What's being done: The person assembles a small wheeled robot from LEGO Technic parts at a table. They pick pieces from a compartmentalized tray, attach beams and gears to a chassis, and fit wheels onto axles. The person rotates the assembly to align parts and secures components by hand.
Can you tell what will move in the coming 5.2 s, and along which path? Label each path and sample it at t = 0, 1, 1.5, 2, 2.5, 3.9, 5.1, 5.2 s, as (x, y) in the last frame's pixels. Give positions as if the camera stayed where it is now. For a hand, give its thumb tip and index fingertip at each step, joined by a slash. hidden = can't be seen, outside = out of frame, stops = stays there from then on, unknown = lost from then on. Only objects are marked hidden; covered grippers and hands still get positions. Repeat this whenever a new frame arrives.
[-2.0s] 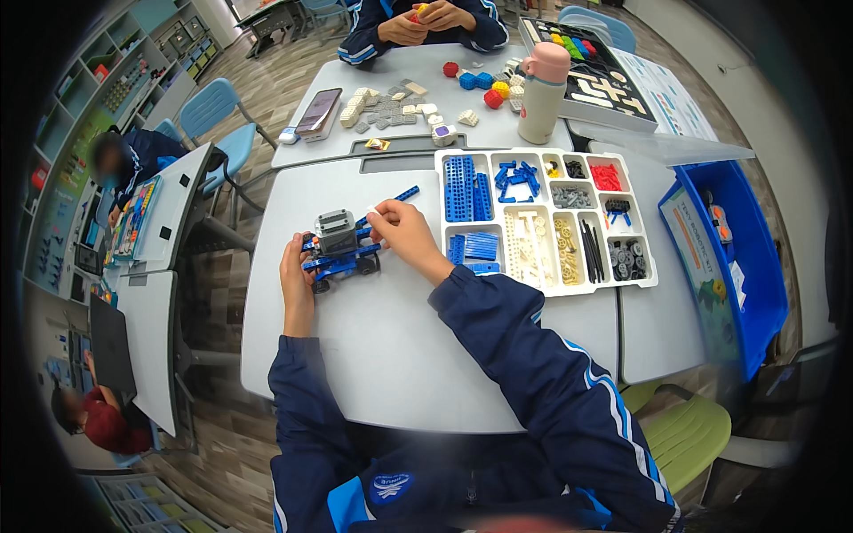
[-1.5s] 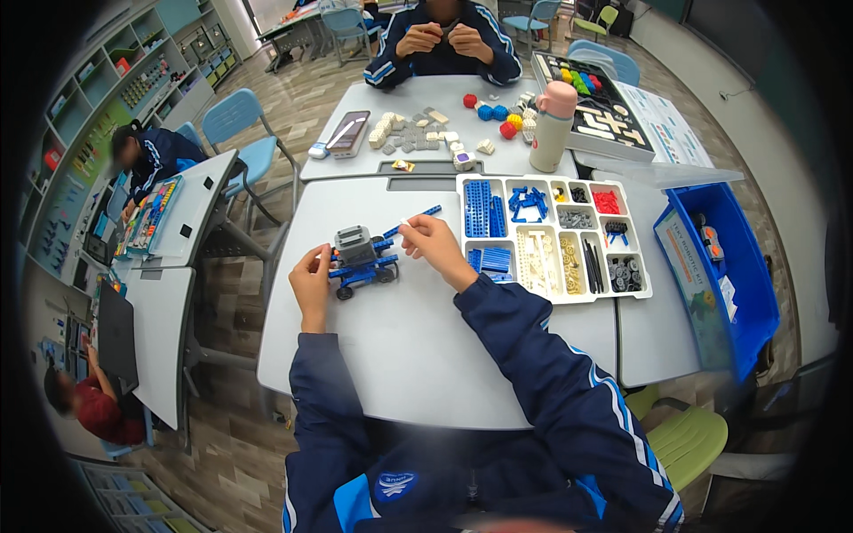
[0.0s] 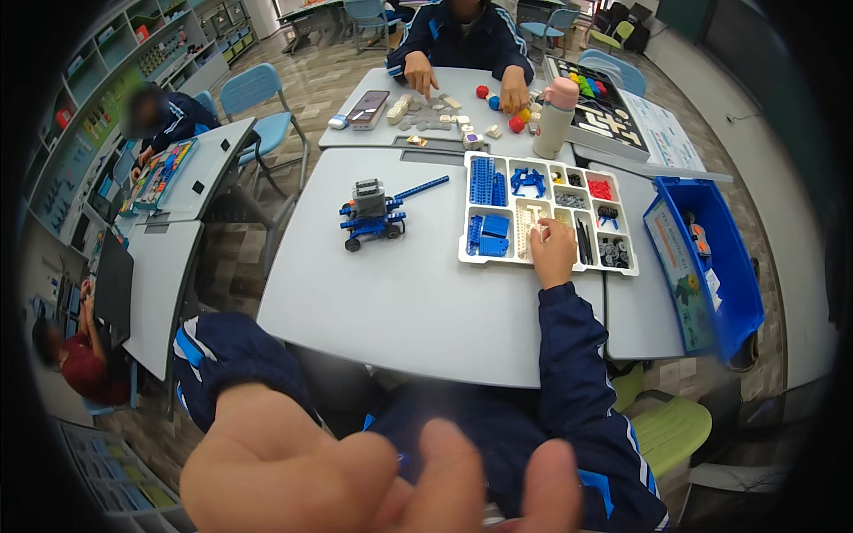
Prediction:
left hand: (485, 486)/(526, 485) (490, 489)/(544, 511) (516, 514)/(551, 524) outside outside outside unknown
right hand: (535, 232)/(540, 222) (535, 232)/(539, 225) (535, 232)/(539, 226) (534, 233)/(537, 228) (534, 232)/(537, 227) (534, 233)/(537, 228) (520, 234)/(524, 232) (520, 233)/(524, 231)

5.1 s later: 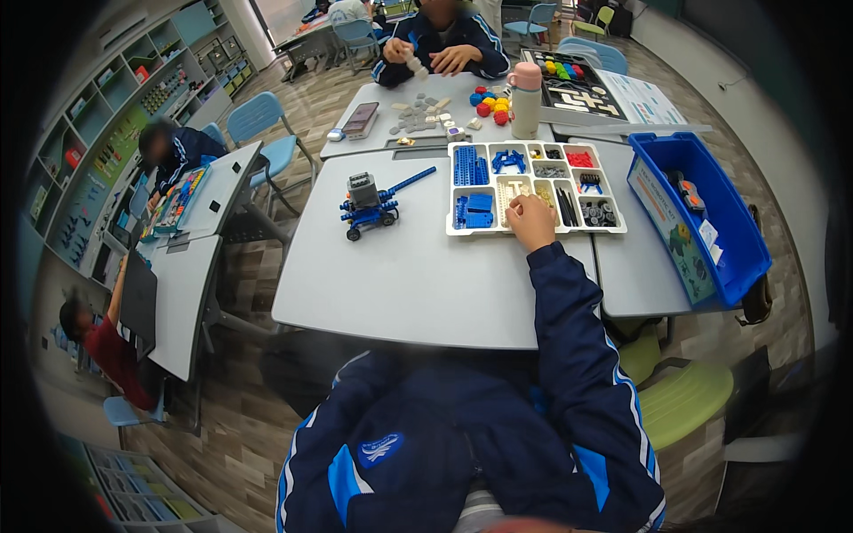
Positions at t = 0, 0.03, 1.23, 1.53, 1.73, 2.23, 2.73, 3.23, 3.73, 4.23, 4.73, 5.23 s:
blue and grey LEGO wheeled robot: (367, 205) (367, 205) (367, 205) (367, 205) (367, 205) (367, 205) (367, 205) (367, 205) (374, 211) (398, 211) (406, 205) (398, 210)
long blue Technic beam: (412, 180) (412, 180) (412, 180) (412, 180) (412, 180) (412, 180) (407, 183) (417, 193) (462, 161) stops
right hand: (508, 212)/(512, 210) (508, 211)/(512, 209) (501, 217)/(509, 210) (500, 218)/(508, 210) (501, 220)/(508, 212) (506, 227)/(514, 212) (428, 202)/(423, 180) (433, 200)/(435, 193) (451, 169)/(456, 158) (391, 206)/(399, 185) (403, 192)/(415, 175) (398, 206)/(406, 188)

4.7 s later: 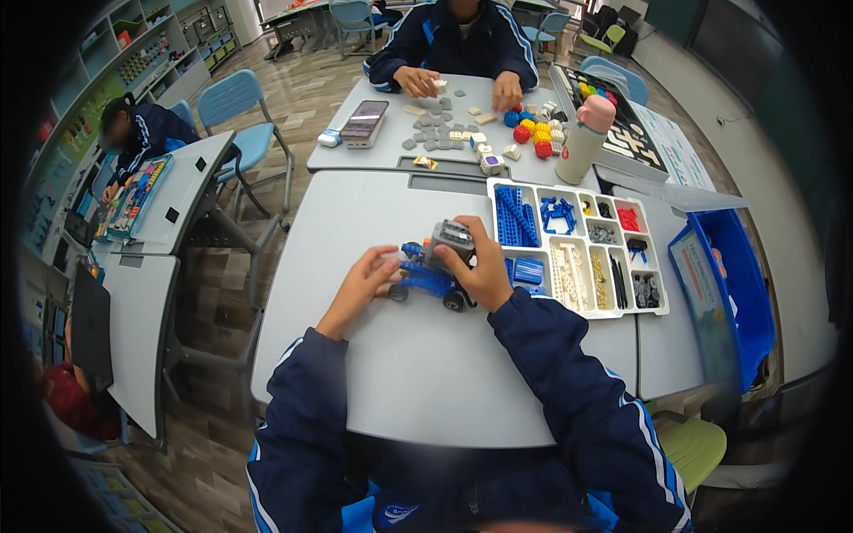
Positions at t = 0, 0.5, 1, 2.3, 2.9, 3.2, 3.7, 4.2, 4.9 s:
blue and grey LEGO wheeled robot: (437, 266) (424, 268) (416, 268) (418, 263) (431, 252) (431, 251) (436, 250) (435, 250) (430, 254)
right hand: (437, 249)/(451, 223) (428, 268)/(438, 241) (421, 272)/(435, 246) (427, 266)/(440, 238) (451, 233)/(464, 214) (457, 228)/(466, 214) (461, 227)/(469, 212) (463, 225)/(469, 212) (457, 231)/(466, 213)

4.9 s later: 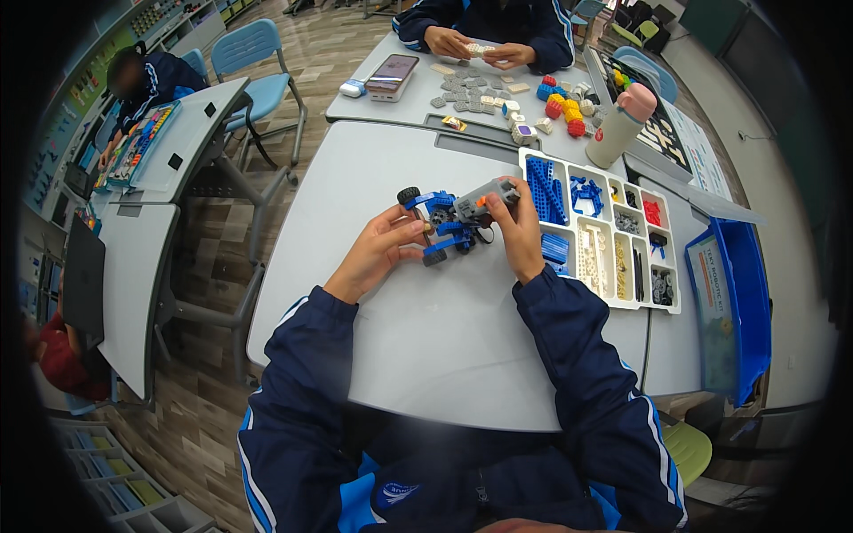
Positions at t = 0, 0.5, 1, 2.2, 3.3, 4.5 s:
blue and grey LEGO wheeled robot: (456, 219) (455, 221) (453, 225) (456, 218) (459, 200) (433, 247)
small black wheel with grey hub: (408, 195) (408, 196) (407, 202) (410, 193) (422, 161) (461, 207)
left hand: (420, 221)/(429, 212) (403, 204)/(420, 201) (400, 202)/(414, 201) (423, 228)/(430, 206) (424, 223)/(439, 225) (405, 235)/(408, 238)
right hand: (488, 197)/(496, 180) (488, 198)/(495, 180) (486, 200)/(492, 183) (491, 195)/(497, 180) (489, 193)/(505, 181) (468, 225)/(457, 199)

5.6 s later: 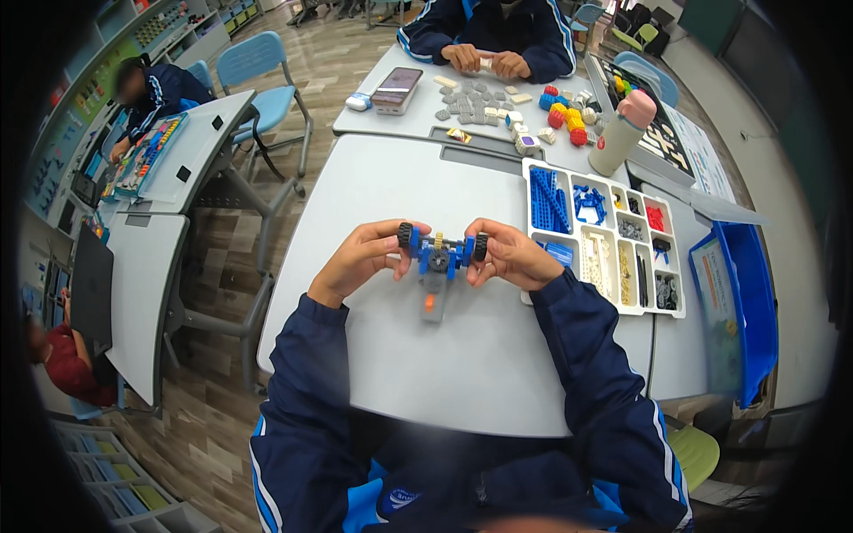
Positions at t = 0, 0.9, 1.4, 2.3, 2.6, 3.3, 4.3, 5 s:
blue and grey LEGO wheeled robot: (437, 265) (438, 273) (438, 273) (441, 285) (437, 288) (421, 267) (408, 270) (424, 277)
small black wheel with grey hub: (480, 247) (479, 250) (482, 250) (482, 263) (480, 263) (505, 233) hidden hidden
left hand: (398, 238)/(425, 234) (394, 242)/(412, 238) (396, 242)/(413, 241) (428, 253)/(415, 251) (419, 245)/(420, 258) (385, 217)/(395, 232) (368, 206)/(373, 230) (400, 227)/(400, 239)
right hand: (485, 246)/(464, 243) (484, 248)/(462, 248) (489, 249)/(466, 252) (469, 258)/(465, 264) (463, 266)/(471, 275) (481, 232)/(488, 243) (455, 253)/(449, 239) (445, 271)/(436, 248)

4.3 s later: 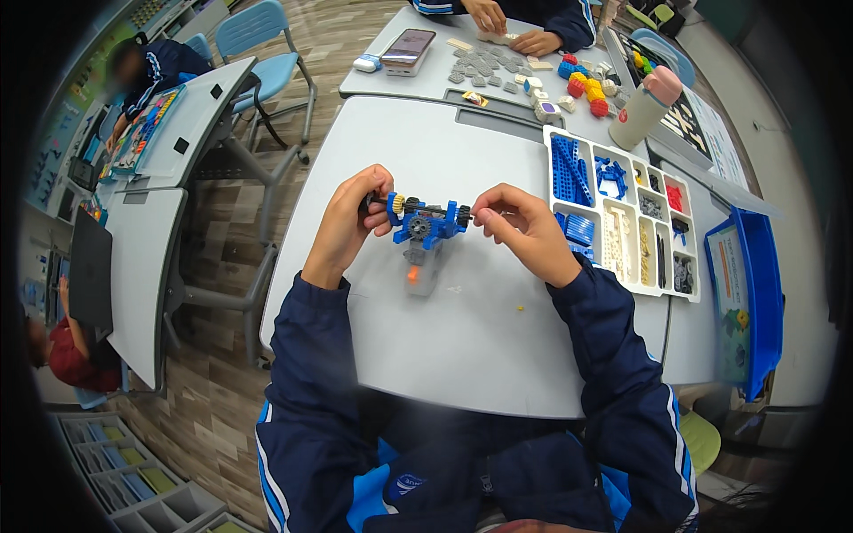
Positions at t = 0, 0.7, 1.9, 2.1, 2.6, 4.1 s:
blue and grey LEGO wheeled robot: (424, 239) (441, 247) (466, 264) (467, 266) (470, 268) (454, 274)
left hand: (381, 169)/(386, 196) (416, 192)/(416, 206) (439, 228)/(440, 229) (444, 230)/(441, 231) (446, 233)/(443, 234) (427, 215)/(427, 227)
right hand: (475, 221)/(468, 206) (464, 241)/(455, 216) (453, 243)/(453, 228) (455, 246)/(455, 232) (461, 246)/(462, 237) (499, 290)/(452, 243)

